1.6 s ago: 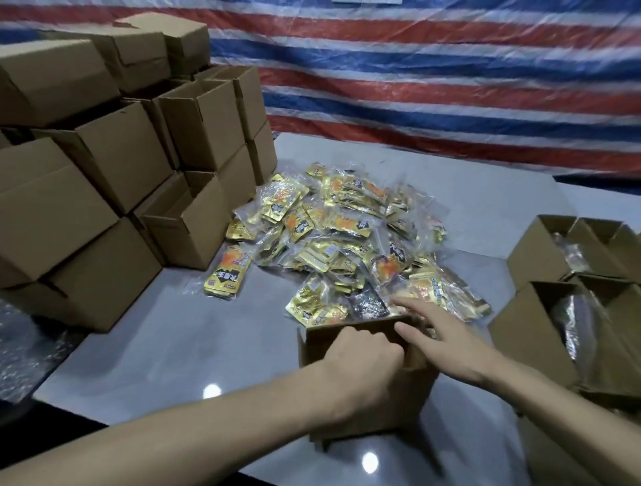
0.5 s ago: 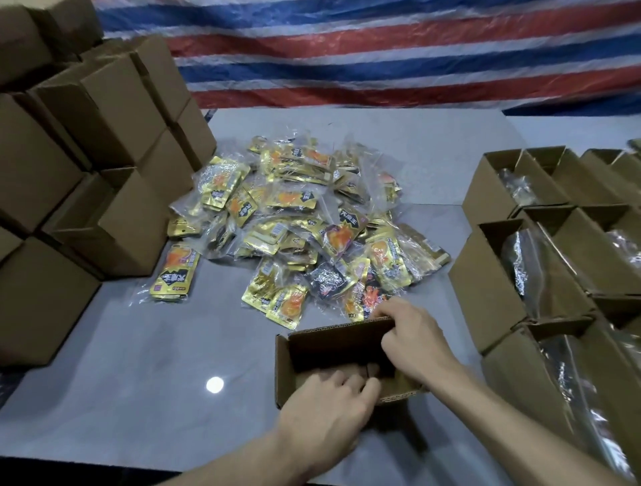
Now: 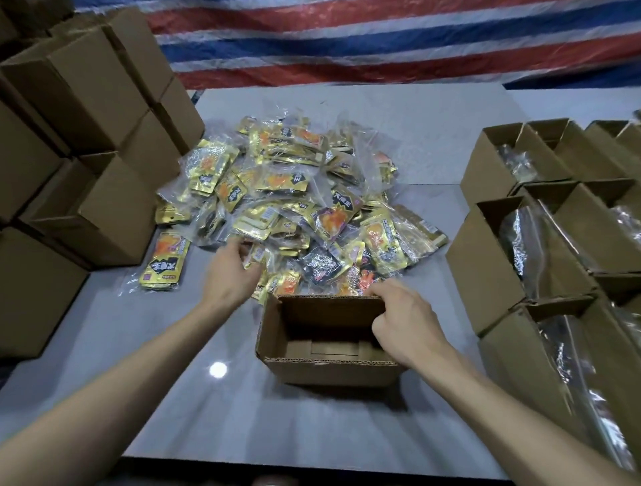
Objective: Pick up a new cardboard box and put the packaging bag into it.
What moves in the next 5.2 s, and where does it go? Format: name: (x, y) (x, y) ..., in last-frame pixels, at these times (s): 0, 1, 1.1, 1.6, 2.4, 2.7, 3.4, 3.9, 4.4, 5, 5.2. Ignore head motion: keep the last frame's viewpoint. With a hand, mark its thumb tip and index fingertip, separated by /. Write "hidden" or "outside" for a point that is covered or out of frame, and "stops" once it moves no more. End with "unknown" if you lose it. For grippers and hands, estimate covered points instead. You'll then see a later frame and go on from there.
small open cardboard box: (330, 339) (330, 362) (330, 361) (329, 372) (336, 400) stops
clear zip bag of gold snack packets: (275, 281) (260, 318) (262, 317) (272, 303) (310, 266) (318, 206) (327, 257) (343, 322) (337, 356) (331, 378) (348, 375)
left hand: (260, 264)/(246, 254) (248, 277)/(230, 287) (251, 284)/(236, 290) (259, 251)/(248, 257) (340, 142)/(340, 173) (307, 138)/(285, 127) (252, 138)/(268, 171) (285, 256)/(296, 268) (294, 293)/(293, 309) (311, 366)/(300, 363) (312, 401)/(302, 410)
right hand: (391, 319)/(362, 293) (394, 331)/(357, 314) (393, 331)/(357, 315) (393, 331)/(365, 322) (323, 203)/(312, 207) (345, 164)/(325, 180) (420, 149)/(381, 187) (396, 238)/(376, 264) (380, 285)/(382, 295) (374, 329)/(368, 332) (369, 349)/(364, 349)

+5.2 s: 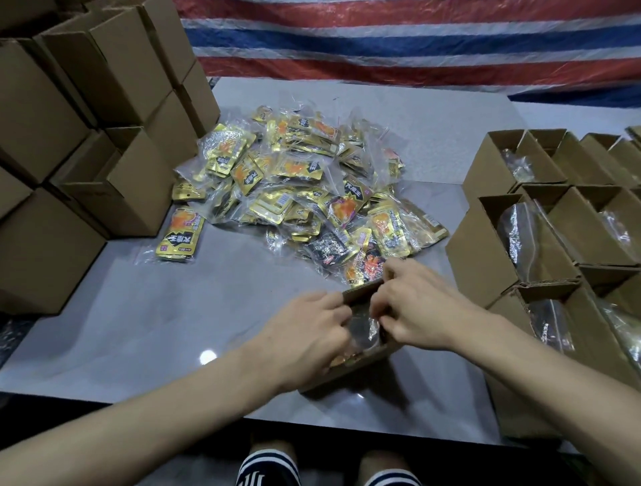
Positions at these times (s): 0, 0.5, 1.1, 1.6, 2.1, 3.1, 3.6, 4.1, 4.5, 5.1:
small open cardboard box: (351, 343) (347, 335) (351, 327) (349, 313) (352, 313) (355, 316) (352, 318) (355, 326) (361, 325) (361, 325)
clear zip bag of gold snack packets: (359, 334) (349, 331) (351, 320) (338, 309) (334, 314) (332, 313) (334, 312) (356, 314) stops
clear zip bag of yellow snack packets: (179, 235) (179, 235) (179, 235) (179, 235) (180, 239) (230, 329) (245, 319) (273, 238) (297, 175) (397, 215)
left hand: (327, 352)/(318, 358) (343, 359)/(331, 354) (363, 340)/(349, 326) (267, 225)/(261, 239) (222, 280)/(196, 258) (216, 316)/(187, 313) (225, 306)/(226, 308) (259, 191)/(263, 216) (310, 89)/(324, 97) (394, 115)/(376, 150)
right hand: (377, 314)/(372, 315) (349, 320)/(385, 339) (353, 317)/(357, 328) (347, 287)/(370, 307) (348, 290)/(365, 311) (354, 294)/(372, 312) (359, 282)/(374, 308) (367, 266)/(367, 272) (372, 202)/(389, 145) (439, 111)/(424, 107)

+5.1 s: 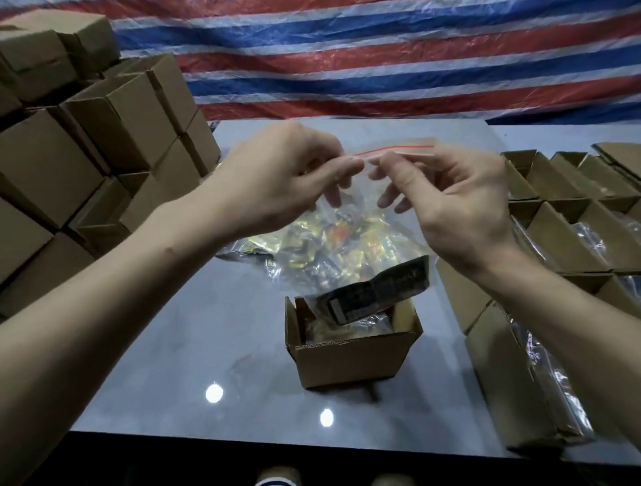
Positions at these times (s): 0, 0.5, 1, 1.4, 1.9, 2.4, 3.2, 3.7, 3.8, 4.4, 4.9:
clear zip bag of yellow snack packets: (361, 240) (374, 236) (364, 261) (349, 263) (342, 284) (350, 306) (348, 318) (351, 338) (353, 332) (350, 322) (349, 335)
left hand: (355, 162)/(345, 187) (311, 195)/(317, 222) (315, 221)/(312, 249) (299, 213)/(301, 244) (311, 250)/(309, 278) (329, 309)/(318, 306) (308, 310)/(313, 308) (328, 332)/(340, 327) (330, 321)/(336, 316) (324, 310)/(337, 299) (327, 345)/(333, 347)
right hand: (389, 156)/(377, 154) (412, 164)/(393, 177) (405, 196)/(387, 209) (399, 190)/(379, 201) (392, 230)/(378, 240) (385, 260)/(374, 264) (396, 289)/(381, 289) (369, 346)/(362, 328) (373, 331)/(367, 323) (377, 303)/(360, 301) (367, 338)/(372, 342)

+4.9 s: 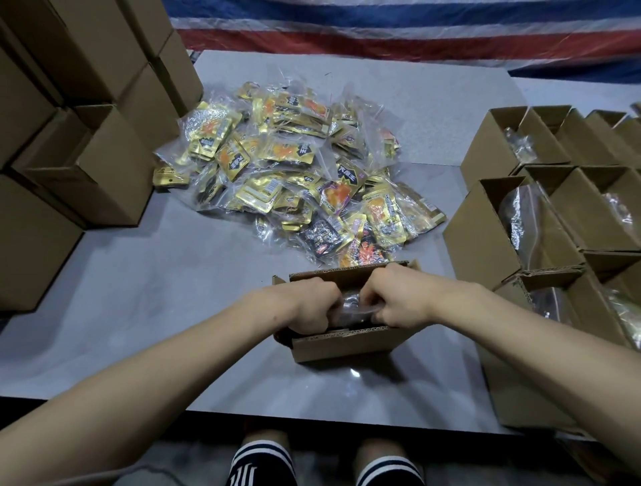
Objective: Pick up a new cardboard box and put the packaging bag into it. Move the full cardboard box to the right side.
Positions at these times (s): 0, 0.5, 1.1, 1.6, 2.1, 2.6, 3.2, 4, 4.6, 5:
small open cardboard box: (351, 316) (351, 313) (352, 306) (397, 332) (458, 151) (477, 107) (459, 151) (471, 156) (461, 160) (461, 160)
clear zip bag of yellow snack packets: (351, 311) (355, 309) (500, 122) (500, 122) (500, 122) (500, 122) (500, 122) (500, 122) hidden hidden
left hand: (324, 319)/(331, 322) (371, 339)/(343, 347) (364, 355)/(368, 335) (372, 347)/(371, 339) (462, 121)/(400, 102) (446, 120)/(449, 124) (437, 161)/(444, 165) (475, 155)/(464, 169) (320, 158)/(321, 162) (130, 164)/(121, 148)
right hand: (370, 314)/(376, 320) (364, 322)/(367, 333) (364, 297)/(365, 310) (399, 292)/(398, 290) (492, 132)/(487, 134) (509, 94)/(508, 92) (489, 128)/(488, 125) (512, 150)/(509, 131) unknown

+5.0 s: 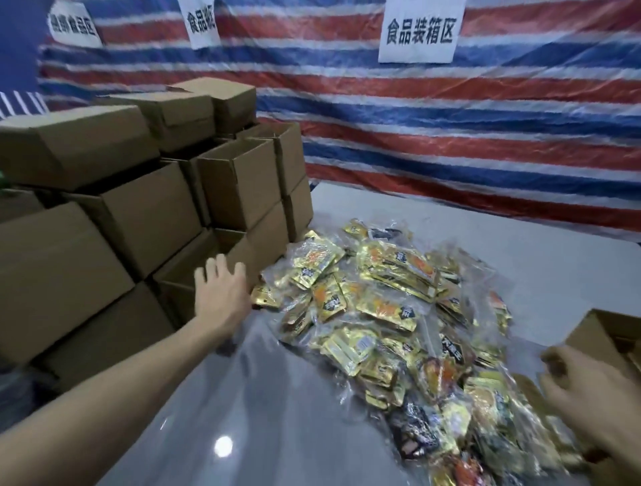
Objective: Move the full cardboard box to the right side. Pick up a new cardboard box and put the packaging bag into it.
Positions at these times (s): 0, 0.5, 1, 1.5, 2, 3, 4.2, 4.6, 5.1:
small open cardboard box: (200, 276) (206, 304) (282, 414) (387, 481) outside outside (388, 482) (388, 483) outside
clear zip bag of gold snack packets: (387, 310) (387, 310) (387, 310) (387, 310) (387, 310) (387, 310) (465, 308) (426, 325) (395, 410)
left hand: (241, 294)/(237, 276) (218, 334)/(223, 332) outside outside outside outside/(333, 479) outside/(334, 469) stops
right hand: (535, 383)/(538, 381) (447, 438)/(464, 466) outside/(455, 482) (478, 480)/(488, 422) outside/(485, 461) (422, 353)/(418, 348) (460, 264)/(463, 255) (443, 258)/(421, 263) (401, 350)/(380, 364)

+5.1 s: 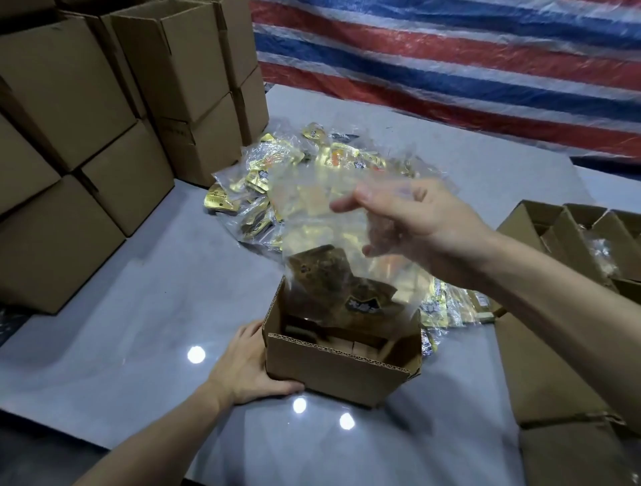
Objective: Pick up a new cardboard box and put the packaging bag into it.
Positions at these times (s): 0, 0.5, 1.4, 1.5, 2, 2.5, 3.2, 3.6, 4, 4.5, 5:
clear zip bag of gold snack packets: (351, 261) (342, 315) (313, 318) (313, 317) (313, 318) (339, 324) stops
clear zip bag of gold and orange snack packets: (294, 196) (294, 196) (294, 196) (294, 196) (294, 196) (294, 196) (292, 193) (288, 205) (286, 208) (286, 211) (345, 156)
left hand: (302, 386)/(297, 339) (302, 386)/(291, 344) (303, 384)/(295, 344) (302, 384)/(294, 342) (302, 384)/(296, 329) (302, 384)/(295, 336) (302, 378)/(289, 309) (303, 376)/(289, 308) (301, 378)/(288, 308) (302, 383)/(292, 310) (303, 384)/(293, 320)
right hand: (358, 196)/(338, 213) (345, 275)/(341, 273) (330, 330)/(333, 338) (328, 327)/(335, 342) (324, 302)/(340, 344) (366, 230)/(361, 233) (363, 221)/(360, 222) (361, 231)/(349, 228) (337, 231)/(333, 219) (340, 208)/(336, 215) (391, 110)/(387, 115)

